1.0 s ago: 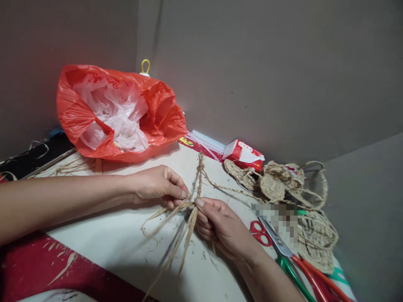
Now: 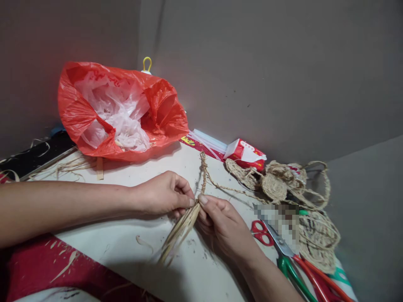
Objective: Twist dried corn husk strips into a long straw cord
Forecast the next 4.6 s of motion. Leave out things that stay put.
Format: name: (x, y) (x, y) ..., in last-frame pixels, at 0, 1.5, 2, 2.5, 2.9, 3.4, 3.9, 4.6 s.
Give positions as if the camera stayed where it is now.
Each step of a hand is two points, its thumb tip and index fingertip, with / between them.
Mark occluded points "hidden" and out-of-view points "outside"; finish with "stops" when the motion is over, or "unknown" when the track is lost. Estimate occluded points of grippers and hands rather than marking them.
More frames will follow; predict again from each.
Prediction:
braided corn husk cord: (203, 188) (194, 191) (199, 190) (200, 189) (196, 189) (193, 189) (193, 195) (195, 200)
right hand: (199, 196)/(207, 221) (189, 202)/(204, 222) (195, 199)/(203, 221) (196, 199)/(205, 220) (191, 199)/(201, 220) (189, 198)/(193, 220) (187, 202)/(190, 232) (187, 211)/(192, 231)

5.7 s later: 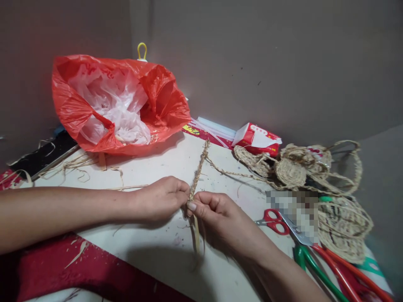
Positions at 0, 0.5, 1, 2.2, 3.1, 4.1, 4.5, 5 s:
left hand: (188, 201)/(188, 210) (193, 203)/(183, 209) (194, 202)/(183, 212) (199, 198)/(192, 215) (185, 201)/(175, 213) (192, 192)/(201, 188) (184, 201)/(189, 216) (188, 205)/(181, 214)
right hand: (187, 202)/(190, 217) (192, 206)/(201, 222) (196, 202)/(204, 220) (196, 186)/(189, 198) (188, 196)/(194, 220) (191, 194)/(193, 212) (187, 202)/(190, 219) (188, 208)/(189, 222)

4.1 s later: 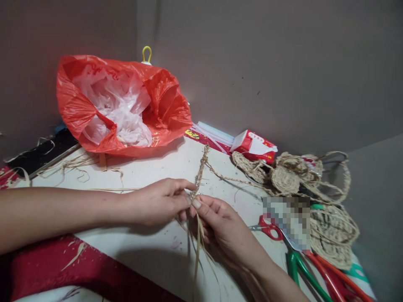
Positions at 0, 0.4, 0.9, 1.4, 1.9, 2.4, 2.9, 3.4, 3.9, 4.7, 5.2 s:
left hand: (193, 196)/(202, 192) (185, 205)/(189, 219) (189, 208)/(181, 218) (190, 208)/(183, 217) (201, 209)/(188, 211) (202, 216)/(193, 223) (156, 183)/(146, 193) (142, 185)/(140, 189) (192, 213)/(187, 214) (192, 203)/(185, 210) (190, 201)/(185, 209)
right hand: (192, 198)/(193, 216) (188, 205)/(190, 223) (187, 211)/(188, 225) (186, 217)/(192, 238) (206, 209)/(214, 235) (190, 200)/(202, 223) (199, 198)/(213, 221) (199, 199)/(211, 221) (196, 199)/(208, 222) (193, 202)/(204, 222) (188, 197)/(189, 215)

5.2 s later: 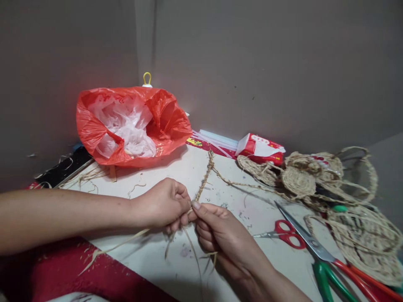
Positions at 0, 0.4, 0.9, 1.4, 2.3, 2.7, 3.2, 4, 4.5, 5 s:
braided corn husk cord: (200, 190) (203, 192) (197, 192) (196, 191) (195, 192) (194, 192) (197, 191) (183, 184) (186, 183) (188, 182)
left hand: (194, 206)/(190, 213) (190, 216)/(190, 217) (186, 205)/(191, 198) (187, 214)/(185, 223) (192, 214)/(185, 222) (193, 214)/(184, 222) (192, 213)/(185, 221) (183, 210)/(176, 218) (188, 208)/(183, 220) (189, 205)/(176, 208)
right hand: (191, 201)/(195, 220) (192, 205)/(205, 226) (187, 205)/(199, 225) (186, 211)/(200, 227) (190, 218)/(199, 234) (191, 217)/(203, 242) (196, 232)/(190, 233) (188, 194)/(188, 205) (178, 195)/(186, 218) (180, 203)/(192, 221)

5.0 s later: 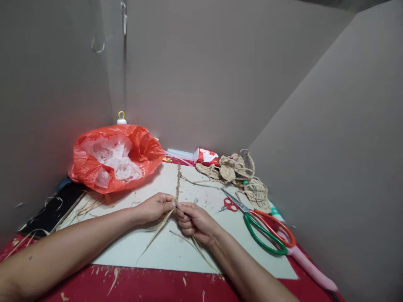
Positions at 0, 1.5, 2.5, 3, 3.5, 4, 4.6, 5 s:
left hand: (183, 203)/(174, 210) (189, 242)/(188, 246) (180, 210)/(178, 218) (182, 211)/(179, 218) (180, 211)/(176, 219) (187, 209)/(182, 219) (187, 208)/(182, 218) (189, 211)/(182, 219)
right hand: (177, 204)/(185, 215) (180, 205)/(183, 217) (179, 212)/(183, 223) (179, 214)/(182, 225) (181, 215)/(185, 229) (179, 237)/(176, 242) (187, 198)/(187, 208) (179, 206)/(190, 223)

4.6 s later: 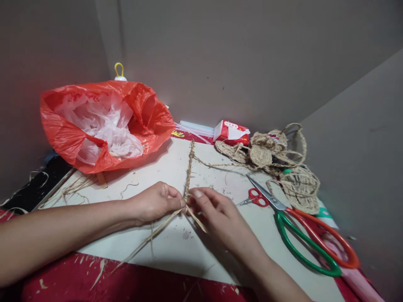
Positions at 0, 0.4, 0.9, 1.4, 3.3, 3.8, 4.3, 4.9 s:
braided corn husk cord: (188, 182) (188, 184) (188, 183) (185, 184) hidden hidden (177, 189) (177, 188)
bunch of loose corn husk strips: (86, 180) (86, 180) (86, 180) (86, 180) (86, 180) (94, 169) (144, 173) (150, 183)
left hand: (195, 204)/(186, 215) (197, 209)/(185, 216) (180, 206)/(172, 215) (173, 236)/(177, 231) unknown
right hand: (196, 190)/(194, 201) (183, 198)/(196, 221) (182, 199)/(189, 218) (179, 203)/(182, 220) (89, 204)/(74, 193) (88, 175)/(100, 181) (152, 148)/(157, 147) (173, 139)/(178, 144)

